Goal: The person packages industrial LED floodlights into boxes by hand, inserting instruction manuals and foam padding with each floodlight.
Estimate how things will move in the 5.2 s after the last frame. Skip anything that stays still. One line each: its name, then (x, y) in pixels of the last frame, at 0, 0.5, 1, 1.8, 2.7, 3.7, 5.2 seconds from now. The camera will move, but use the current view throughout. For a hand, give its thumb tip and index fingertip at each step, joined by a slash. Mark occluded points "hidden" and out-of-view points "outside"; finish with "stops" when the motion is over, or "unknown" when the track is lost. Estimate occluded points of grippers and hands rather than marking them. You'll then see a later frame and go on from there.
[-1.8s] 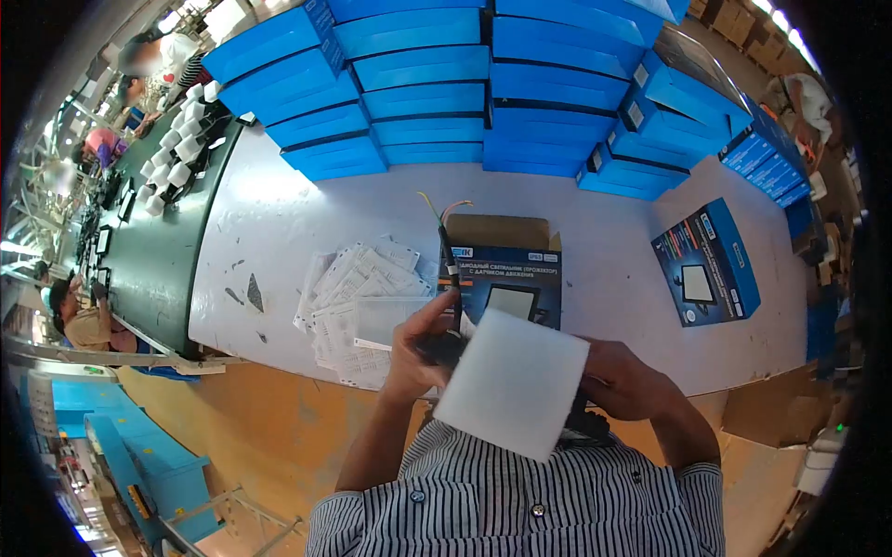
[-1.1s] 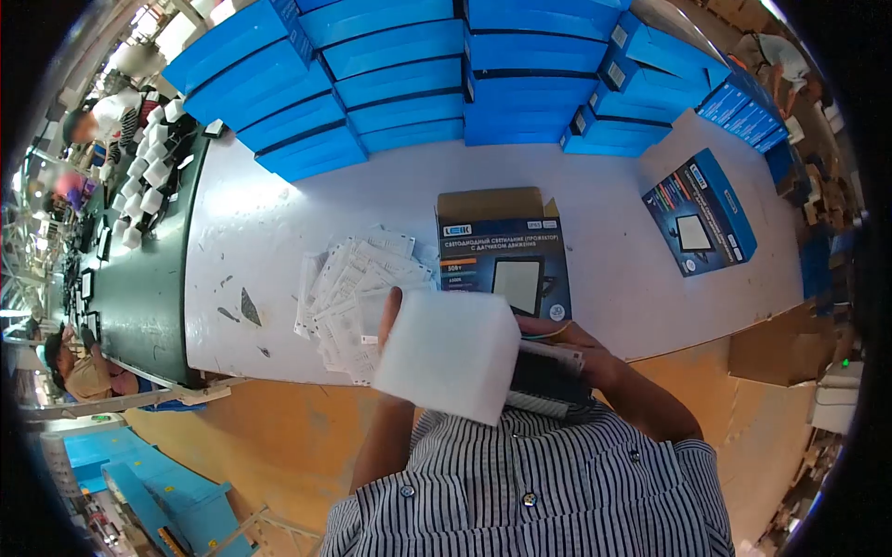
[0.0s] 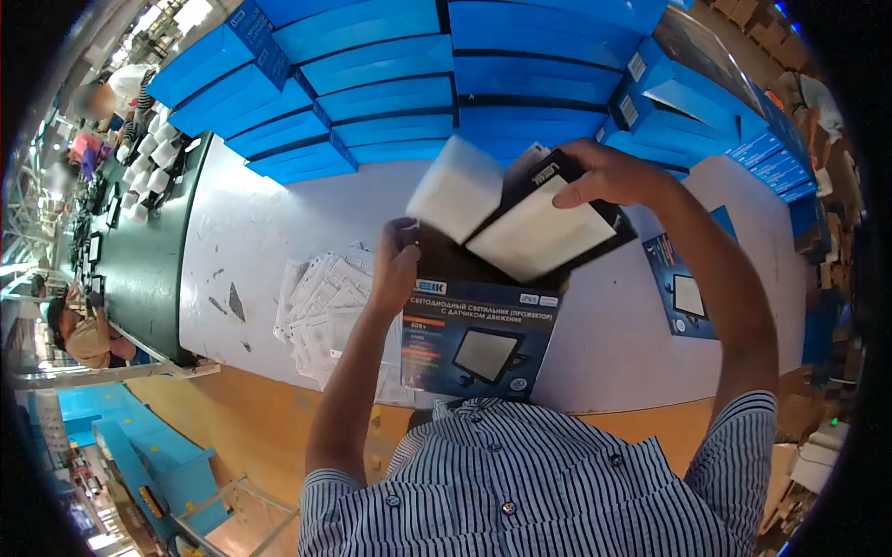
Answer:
black floodlight with foam cap: (537, 220) (518, 345) (527, 374) (461, 398) (480, 345) hidden hidden
blue floodlight box: (477, 327) (483, 390) (496, 411) (463, 373) (467, 354) (471, 343) (659, 298)
blue floodlight box: (700, 77) (700, 77) (700, 77) (700, 77) (700, 77) (700, 77) (724, 88)
left hand: (416, 249)/(419, 226) (398, 366)/(396, 324) (426, 403)/(417, 336) (428, 439)/(385, 355) (418, 374)/(403, 337) (423, 351)/(421, 332) (696, 145)/(672, 89)
right hand: (557, 208)/(539, 180) (561, 360)/(540, 315) (564, 391)/(552, 365) (499, 405)/(489, 385) (534, 322)/(527, 284) (525, 363)/(511, 337) (800, 135)/(782, 119)

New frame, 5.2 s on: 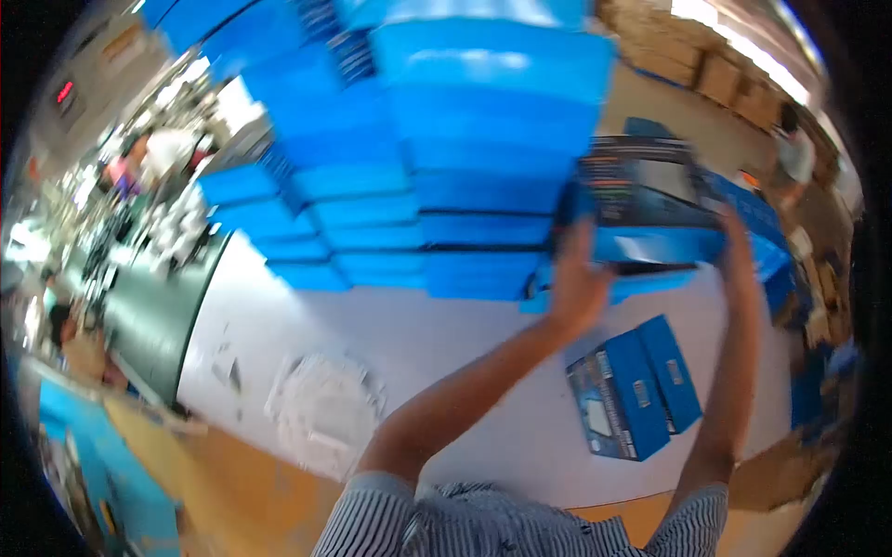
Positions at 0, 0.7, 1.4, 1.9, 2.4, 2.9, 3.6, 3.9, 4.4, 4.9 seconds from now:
blue floodlight box: (648, 202) (395, 418) (415, 402) stops
black floodlight with foam cap: hidden hidden hidden hidden (198, 225) (198, 225) (203, 233) (205, 256) (272, 317) (281, 314)
black floodlight with foam cap: hidden hidden hidden hidden (195, 246) (195, 246) (194, 253) (201, 280) (253, 344) (250, 344)
black floodlight with foam cap: hidden hidden hidden hidden (168, 262) (168, 262) (169, 272) (177, 294) (212, 339) (206, 326)
left hand: (604, 268)/(585, 222) (338, 455)/(339, 439) (291, 423)/(294, 411) (209, 385)/(214, 378) (163, 302)/(169, 306) (170, 263)/(175, 266) (175, 268)/(181, 267) (182, 299)/(188, 299) (217, 355)/(225, 355) (205, 351)/(202, 341)
right hand: (728, 220)/(714, 210) (426, 465)/(445, 429) outside/(183, 556) (109, 440)/(90, 431) (195, 261)/(211, 263) (209, 221)/(226, 225) (208, 232)/(213, 238) (214, 261)/(215, 270) (277, 341)/(285, 348) (293, 374)/(304, 351)

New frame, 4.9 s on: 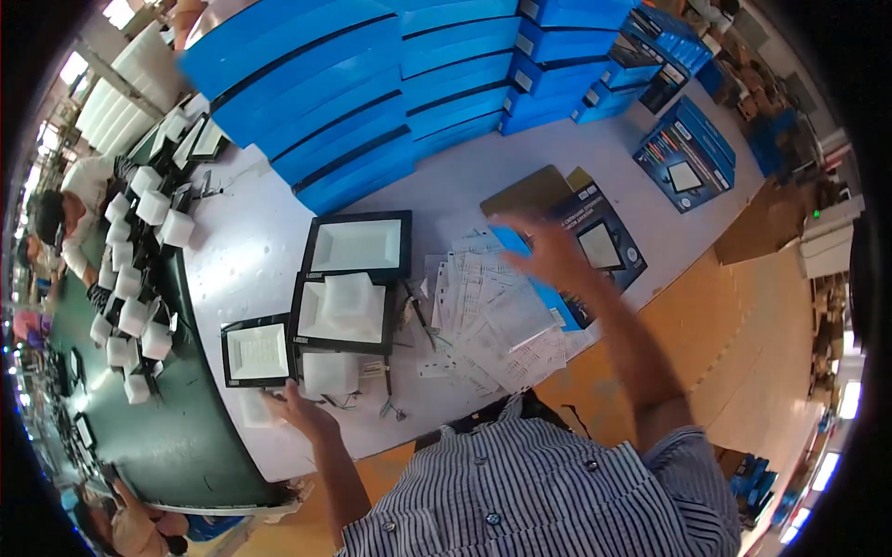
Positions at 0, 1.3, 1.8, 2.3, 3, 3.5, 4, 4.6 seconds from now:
black floodlight with foam cap: (357, 249) (357, 249) (357, 249) (357, 249) (360, 245) (347, 247) (448, 339) (588, 329)
white instruction manual: (519, 313) (559, 228) (505, 237) (545, 225) (538, 231) (574, 235) (594, 217) (619, 168)
left hand: (291, 381)/(269, 377) (501, 275)/(499, 275) (451, 270)/(459, 272) (498, 253)/(496, 249) (383, 247)/(400, 254) (376, 256)/(378, 255) (395, 401)/(392, 365) (519, 327)/(494, 268)
right hand: (503, 262)/(494, 226) (595, 280)/(558, 241) (569, 267)/(547, 231) (567, 222)/(556, 147) (556, 227)/(550, 223) (586, 236)/(572, 229) (610, 214)/(593, 202) (636, 191)/(623, 166)

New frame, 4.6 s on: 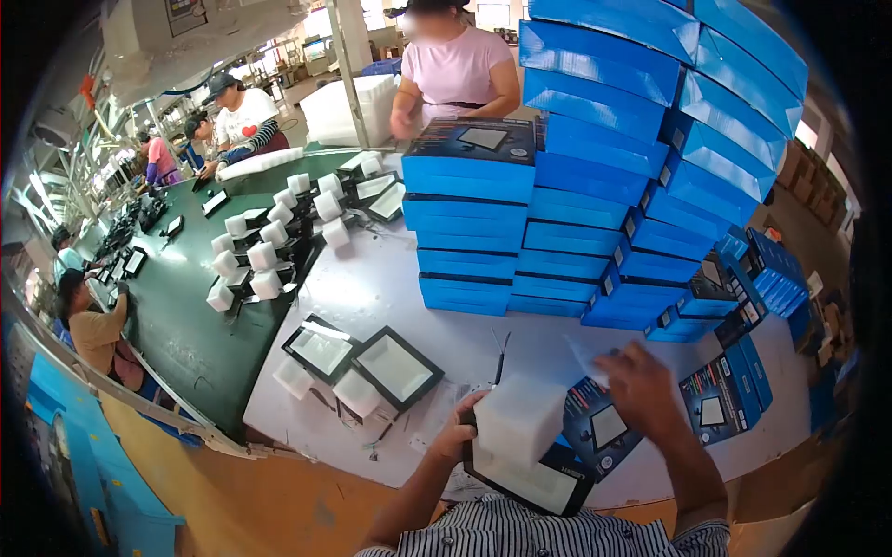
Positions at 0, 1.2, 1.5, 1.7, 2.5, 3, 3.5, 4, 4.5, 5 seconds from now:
black floodlight with foam cap: (530, 471) (530, 481) (504, 492) (503, 500) (548, 503) (548, 484) (546, 484) (557, 485) (559, 492) (588, 471)
white instruction manual: (585, 359) (550, 380) (544, 448) (522, 478) (578, 486) hidden hidden hidden hidden hidden
left hand: (479, 429)/(495, 393) (484, 448)/(501, 414) (462, 454)/(468, 417) (450, 448)/(460, 425) (498, 455)/(481, 427) (519, 464)/(517, 433) (517, 475)/(518, 454) (531, 467)/(533, 452) (532, 471)/(533, 453) (563, 439)/(563, 427)
right hand: (605, 385)/(600, 363) (554, 405)/(555, 379) (553, 459)/(543, 446) (531, 493)/(513, 479) (584, 506)/(568, 491) (596, 440)/(585, 423) (575, 457)/(549, 453) (581, 507)/(580, 452) (592, 511)/(587, 457) (617, 488)/(616, 463)

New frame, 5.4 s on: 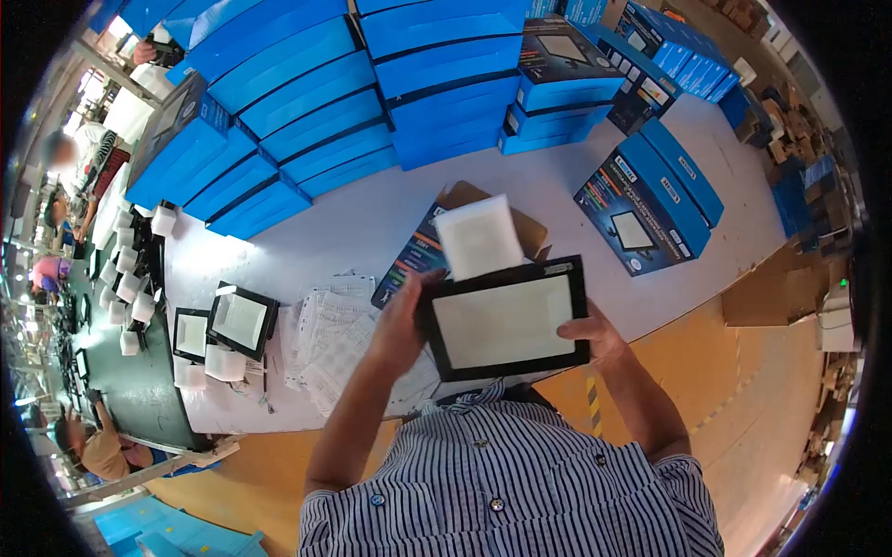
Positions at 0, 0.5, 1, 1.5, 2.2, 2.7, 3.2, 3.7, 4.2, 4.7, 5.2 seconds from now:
blue floodlight box: (439, 251) (464, 292) (451, 343) (449, 362) (483, 350) (475, 350) (476, 346) (475, 345) (492, 338) (496, 340) (493, 345)
black floodlight with foam cap: (505, 319) (616, 225) (511, 271) (485, 314) (495, 327) (498, 333) (503, 335) (498, 342) (510, 340) stops
left hand: (423, 288)/(426, 279) (444, 198)/(426, 199) (364, 293)/(355, 264) (372, 359)/(359, 324) (414, 383)/(397, 329) (413, 381)/(405, 337) (423, 387)/(425, 351) (418, 399)/(425, 355) (417, 392)/(437, 351) (417, 401)/(436, 348) (428, 396)/(442, 350)
right hand: (568, 331)/(543, 293) (681, 239)/(661, 194) (579, 288)/(559, 218) (554, 323)/(527, 285) (556, 321)/(537, 308) (559, 326)/(535, 314) (568, 336)/(546, 320) (564, 351)/(525, 310) (576, 355)/(538, 304) (578, 361)/(544, 305) (588, 355)/(539, 310)

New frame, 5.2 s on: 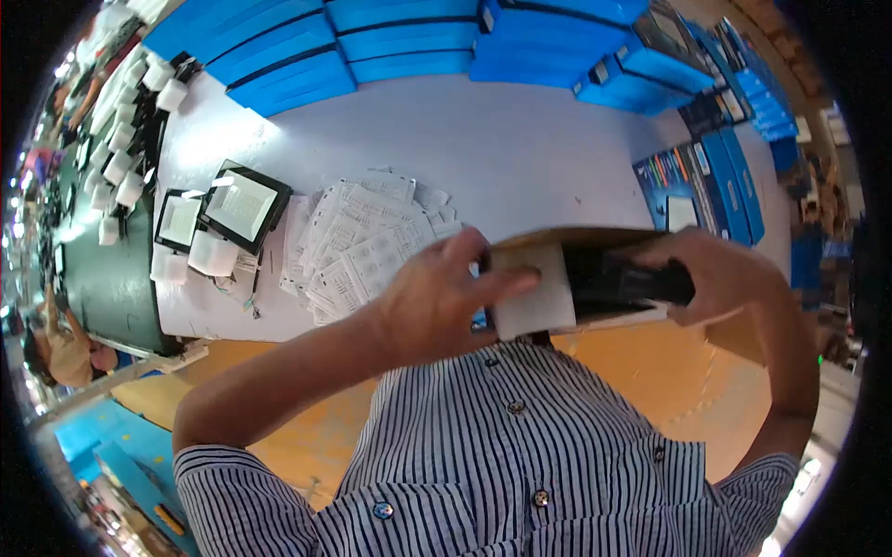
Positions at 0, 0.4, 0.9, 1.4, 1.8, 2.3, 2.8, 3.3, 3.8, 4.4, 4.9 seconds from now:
blue floodlight box: (578, 283) (592, 278) (587, 278) (584, 282) (577, 282) (592, 280) (557, 254) (564, 242) (551, 227) (551, 221) (561, 255)
black floodlight with foam cap: (613, 281) (625, 274) (617, 280) (615, 287) (598, 287) (626, 270) (576, 264) (586, 256) (574, 229) (556, 229) (564, 261)
left hand: (489, 327)/(533, 273) (489, 323)/(544, 249) (488, 323)/(540, 241) (505, 338)/(534, 271) (509, 357)/(486, 251) (524, 327)/(503, 231) (499, 309)/(479, 226) (498, 297)/(436, 198) (498, 276)/(464, 190) (504, 274)/(438, 173) (509, 294)/(449, 181)
right hand: (675, 318)/(632, 259) (679, 314)/(642, 254) (679, 313)/(640, 257) (670, 315)/(647, 298) (639, 305)/(613, 264) (554, 322)/(539, 297) (760, 279)/(747, 229) (676, 243)/(636, 215) (630, 206)/(609, 176) (541, 271)/(566, 210) (569, 298)/(592, 251)

